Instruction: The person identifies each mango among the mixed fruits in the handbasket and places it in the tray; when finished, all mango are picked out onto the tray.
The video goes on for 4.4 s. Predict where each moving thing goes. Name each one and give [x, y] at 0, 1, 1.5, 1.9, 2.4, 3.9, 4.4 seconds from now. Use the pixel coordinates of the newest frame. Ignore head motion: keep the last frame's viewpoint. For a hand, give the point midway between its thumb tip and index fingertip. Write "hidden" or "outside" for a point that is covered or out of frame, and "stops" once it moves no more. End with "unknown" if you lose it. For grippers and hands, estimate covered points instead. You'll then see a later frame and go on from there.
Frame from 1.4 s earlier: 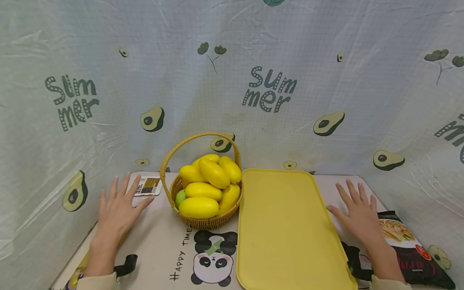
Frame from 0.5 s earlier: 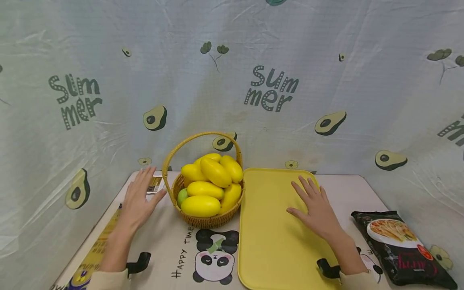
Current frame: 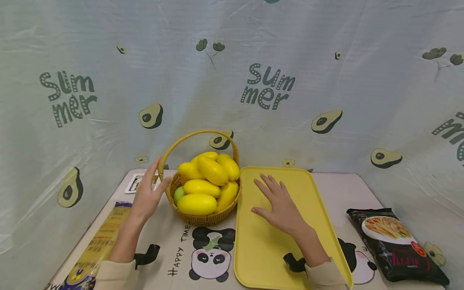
yellow mango: [196, 205] [195, 204] [194, 205] [206, 197] [245, 175] [253, 191] [251, 181]
right hand: [250, 194] [193, 207] [189, 207] [202, 199] [242, 174] [252, 193] [247, 183]

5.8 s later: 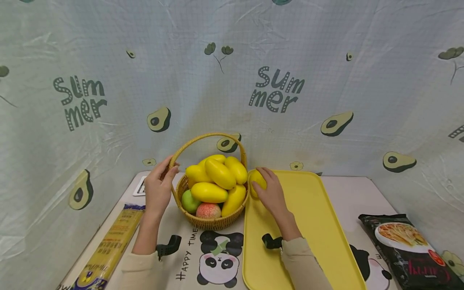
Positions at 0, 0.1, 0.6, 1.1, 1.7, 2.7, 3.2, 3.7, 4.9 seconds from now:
yellow mango: [220, 174] [220, 174] [220, 174] [220, 174] [221, 171] [262, 163] [273, 171] [274, 181] [273, 183]
right hand: [251, 175] [248, 174] [226, 179] [218, 177] [223, 174] [263, 165] [273, 173] [271, 182] [257, 177]

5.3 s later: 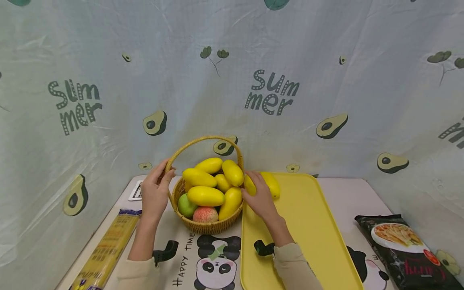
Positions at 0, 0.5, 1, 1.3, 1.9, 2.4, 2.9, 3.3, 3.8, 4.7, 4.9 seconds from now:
yellow mango: [233, 172] [231, 172] [229, 171] [228, 172] [226, 174] [230, 177] [246, 175] [263, 171] [289, 175] [286, 184] [285, 184]
right hand: [240, 180] [228, 176] [225, 178] [225, 178] [225, 179] [232, 180] [248, 179] [265, 175] [290, 178] [283, 186] [282, 185]

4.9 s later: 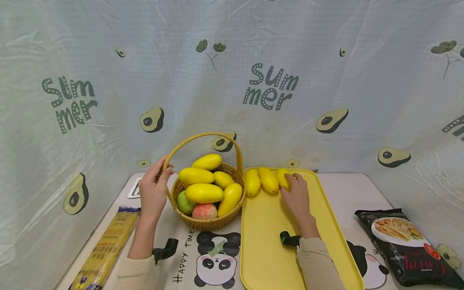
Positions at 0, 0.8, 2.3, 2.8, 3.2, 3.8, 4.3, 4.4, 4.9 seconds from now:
yellow mango: [204, 193] [204, 193] [204, 193] [219, 183] [243, 174] [278, 169] [299, 170] [302, 172] [305, 180]
right hand: [281, 181] [247, 179] [204, 194] [219, 184] [242, 175] [277, 169] [298, 171] [301, 172] [306, 180]

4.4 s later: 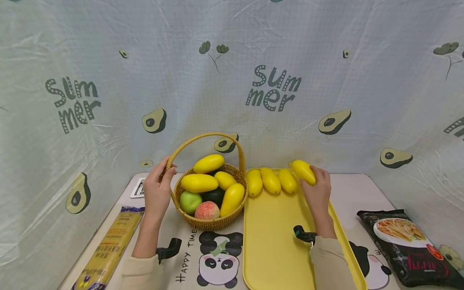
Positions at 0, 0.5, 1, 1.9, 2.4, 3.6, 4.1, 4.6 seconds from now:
right hand: [303, 173] [308, 181] [304, 181] [261, 178] [232, 190] [226, 199] [225, 202] [235, 197]

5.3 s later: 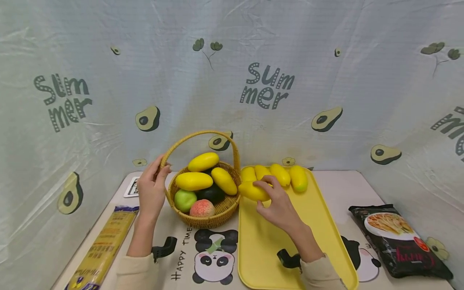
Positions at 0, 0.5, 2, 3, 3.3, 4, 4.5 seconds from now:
yellow mango: [254, 191] [255, 206] stops
yellow mango: [194, 181] [194, 181] [194, 181] [193, 181] [191, 181] [195, 184] [211, 190]
right hand: [253, 194] [255, 209] [236, 197] [193, 178] [186, 182] [191, 184] [207, 189]

